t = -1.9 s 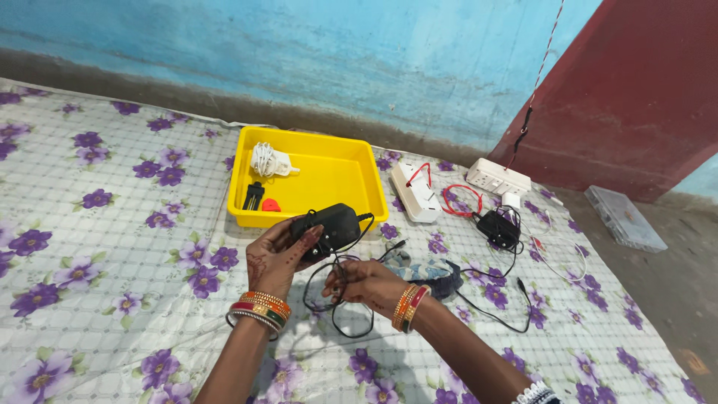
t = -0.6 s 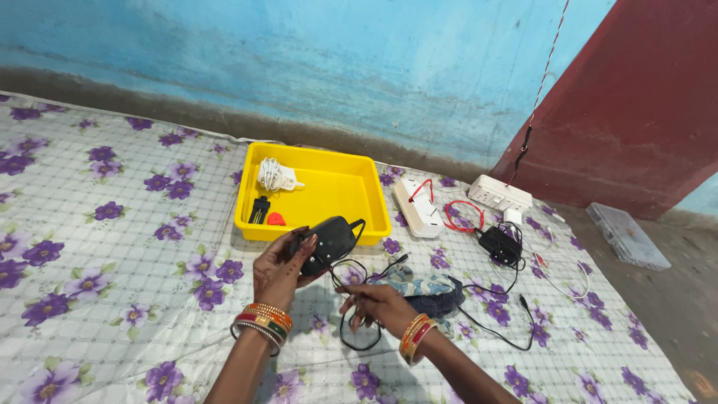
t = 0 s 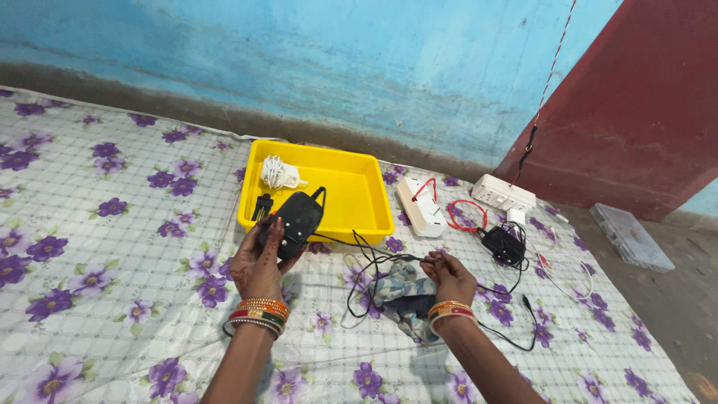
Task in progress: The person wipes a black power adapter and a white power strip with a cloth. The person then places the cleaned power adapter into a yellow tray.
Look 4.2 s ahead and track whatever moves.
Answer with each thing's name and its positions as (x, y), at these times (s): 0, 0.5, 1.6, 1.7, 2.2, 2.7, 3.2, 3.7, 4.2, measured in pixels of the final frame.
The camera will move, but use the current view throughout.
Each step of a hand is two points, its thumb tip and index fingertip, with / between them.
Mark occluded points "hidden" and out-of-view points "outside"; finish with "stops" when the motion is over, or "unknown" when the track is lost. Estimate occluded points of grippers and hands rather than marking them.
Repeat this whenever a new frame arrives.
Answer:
black power adapter with cord: (294, 221) (343, 242) (361, 288) (365, 284) (368, 284) (371, 300) (371, 281) (352, 255) (377, 295)
left hand: (275, 225)/(275, 217) (322, 244)/(323, 229) (350, 275)/(350, 262) (352, 273)/(351, 259) (366, 286)/(353, 261) (366, 297)/(359, 268) (353, 268)/(361, 244) (328, 249)/(334, 235) (353, 281)/(366, 256)
right hand: (440, 258)/(435, 252) (359, 272)/(361, 238) (366, 275)/(365, 268) (366, 262)/(365, 255) (360, 265)/(359, 256) (374, 258)/(370, 251) (369, 290)/(363, 286) (392, 259)/(381, 248) (386, 267)/(377, 266)

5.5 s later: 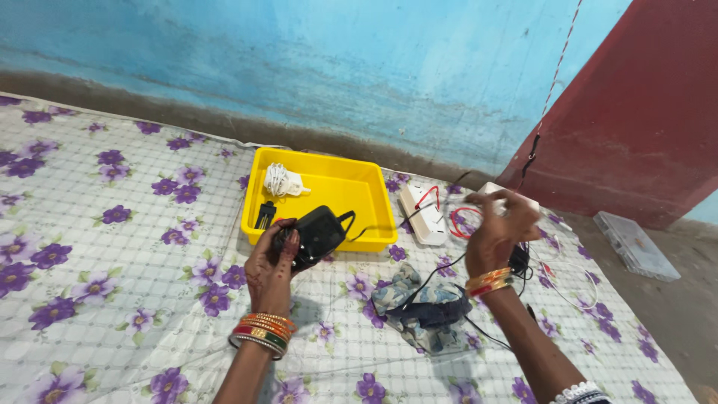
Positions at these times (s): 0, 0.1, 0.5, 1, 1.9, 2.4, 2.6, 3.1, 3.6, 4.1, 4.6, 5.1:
black power adapter with cord: (314, 235) (318, 236) (325, 244) (352, 267) (331, 269) (347, 287) (358, 295) (373, 299) (381, 304) (383, 293) (326, 250) (343, 271)
left hand: (295, 235)/(292, 222) (299, 238)/(297, 223) (306, 241)/(307, 230) (327, 258)/(334, 248) (325, 259)/(311, 249) (352, 286)/(344, 266) (356, 294)/(351, 272) (353, 287)/(364, 271) (365, 296)/(364, 272) (351, 282)/(362, 261) (300, 247)/(301, 234) (330, 264)/(322, 250)
right hand: (489, 208)/(472, 195) (517, 184)/(510, 166) (432, 259)/(440, 237) (359, 304)/(353, 278) (348, 318)/(338, 312) (376, 280)/(371, 284) (374, 258)/(368, 266) (374, 251)/(369, 252) (373, 258)/(373, 263) (377, 267)/(368, 272) (342, 304)/(333, 310) (365, 297)/(365, 292)

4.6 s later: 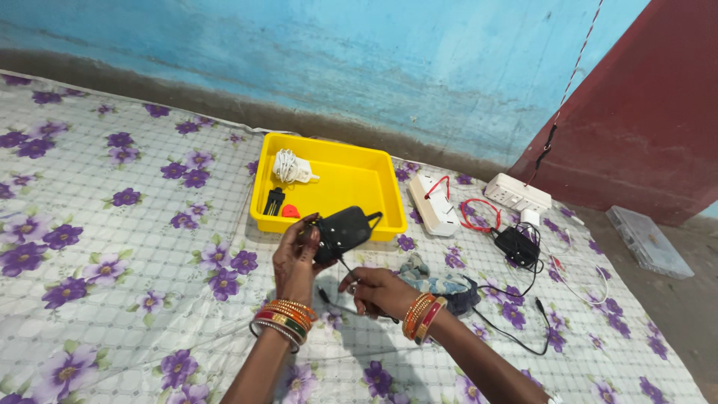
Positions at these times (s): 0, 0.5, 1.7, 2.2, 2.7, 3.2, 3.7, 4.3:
black power adapter with cord: (340, 233) (356, 255) (379, 282) (374, 283) (368, 285) (366, 286) (340, 248) (360, 276)
left hand: (314, 229)/(315, 217) (343, 248)/(335, 233) (361, 263)/(367, 255) (371, 274)/(368, 254) (371, 277)/(362, 253) (369, 280)/(361, 258) (330, 236)/(319, 227) (359, 261)/(344, 247)
right hand: (354, 288)/(345, 293) (378, 281)/(378, 276) (382, 256)/(378, 252) (386, 259)/(377, 251) (391, 247)/(386, 244) (399, 235)/(394, 237) (474, 233)/(466, 235) (375, 233)/(378, 190)

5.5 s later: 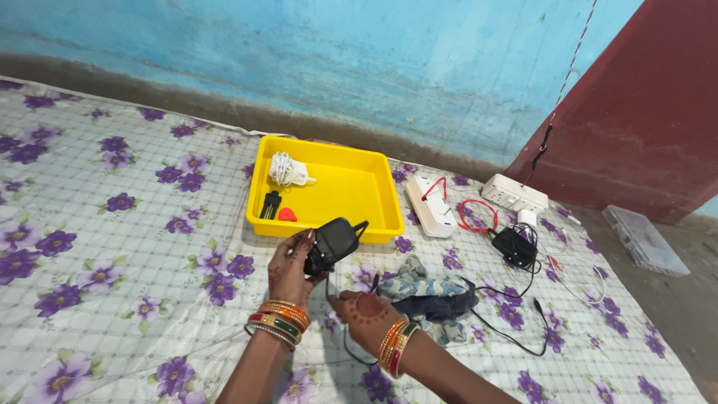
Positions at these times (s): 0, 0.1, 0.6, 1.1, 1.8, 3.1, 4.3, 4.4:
black power adapter with cord: (331, 244) (338, 245) (333, 252) (343, 265) (375, 283) (373, 275) (342, 254) (341, 254)
left hand: (308, 237)/(308, 236) (312, 239)/(318, 238) (323, 238)/(306, 237) (355, 263)/(332, 245) (362, 263)/(362, 255) (355, 254)/(360, 245) (343, 245)/(327, 228) (342, 247)/(326, 228)
right hand: (350, 314)/(335, 300) (362, 305)/(346, 294) (345, 296)/(344, 288) (371, 274)/(368, 269) (375, 239)/(368, 234) (376, 250)/(364, 251) (340, 293)/(330, 292) (343, 294)/(334, 294)

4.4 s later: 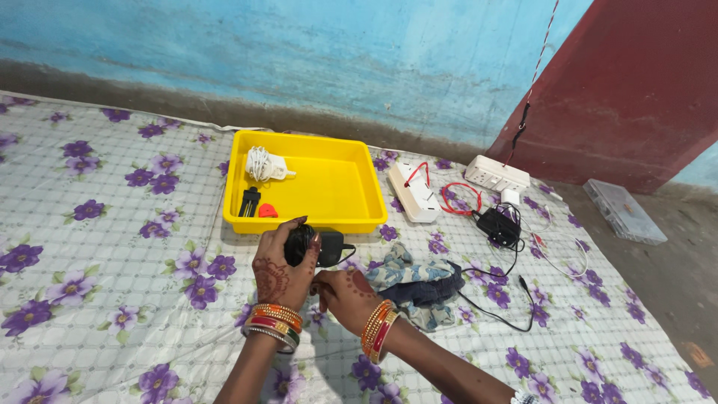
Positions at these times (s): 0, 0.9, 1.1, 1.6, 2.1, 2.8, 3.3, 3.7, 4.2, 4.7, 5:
black power adapter with cord: (317, 247) (315, 254) (319, 259) (336, 269) (352, 277) (351, 273) (357, 281) (356, 278) (352, 268) (357, 270) (347, 260)
left hand: (318, 240)/(299, 221) (322, 249)/(307, 228) (327, 252)/(312, 232) (331, 252)/(325, 241) (337, 255)/(340, 245) (345, 258)/(334, 242) (348, 262)/(347, 247) (345, 263)/(346, 242) (343, 256)/(337, 231) (348, 258)/(344, 240) (333, 246)/(330, 231)
right hand: (322, 287)/(313, 287) (340, 269)/(335, 267) (348, 266)/(346, 267) (350, 249)/(347, 245) (359, 233)/(353, 233) (365, 240)/(350, 234) (369, 262)/(354, 249) (362, 258)/(353, 247) (378, 219)/(368, 211) (354, 254)/(343, 244) (352, 259)/(353, 255)

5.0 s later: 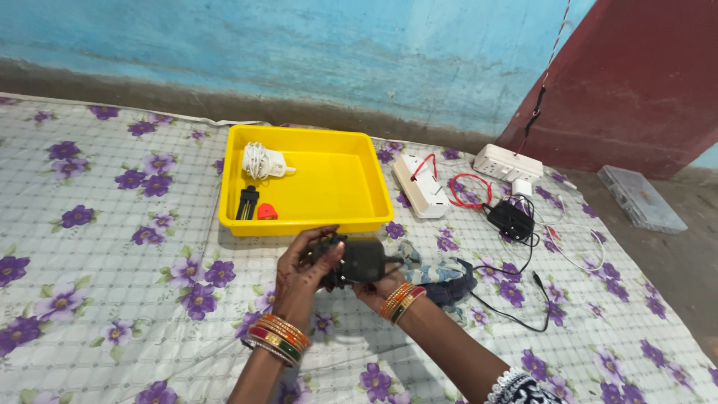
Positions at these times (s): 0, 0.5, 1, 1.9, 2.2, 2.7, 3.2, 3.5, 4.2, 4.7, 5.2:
black power adapter with cord: (353, 260) (331, 241) (322, 234) (343, 236) (348, 228) (300, 181) (302, 169) (288, 182) (282, 182) stops
left hand: (340, 249)/(335, 232) (305, 235)/(302, 224) (320, 233)/(297, 220) (348, 257)/(324, 224) (348, 259)/(328, 215) (282, 217)/(264, 193) (277, 216)/(262, 201) (276, 222)/(265, 209) (285, 226)/(277, 212) (282, 227)/(272, 210) (277, 230)/(272, 214)
right hand: (358, 258)/(359, 254) (330, 271)/(322, 260) (346, 251)/(324, 255) (360, 237)/(346, 244) (351, 229)/(341, 233) (297, 179)/(295, 189) (296, 192)/(313, 175) (301, 207)/(300, 168) (302, 197)/(288, 165) (307, 200)/(292, 158) (307, 206)/(298, 165)

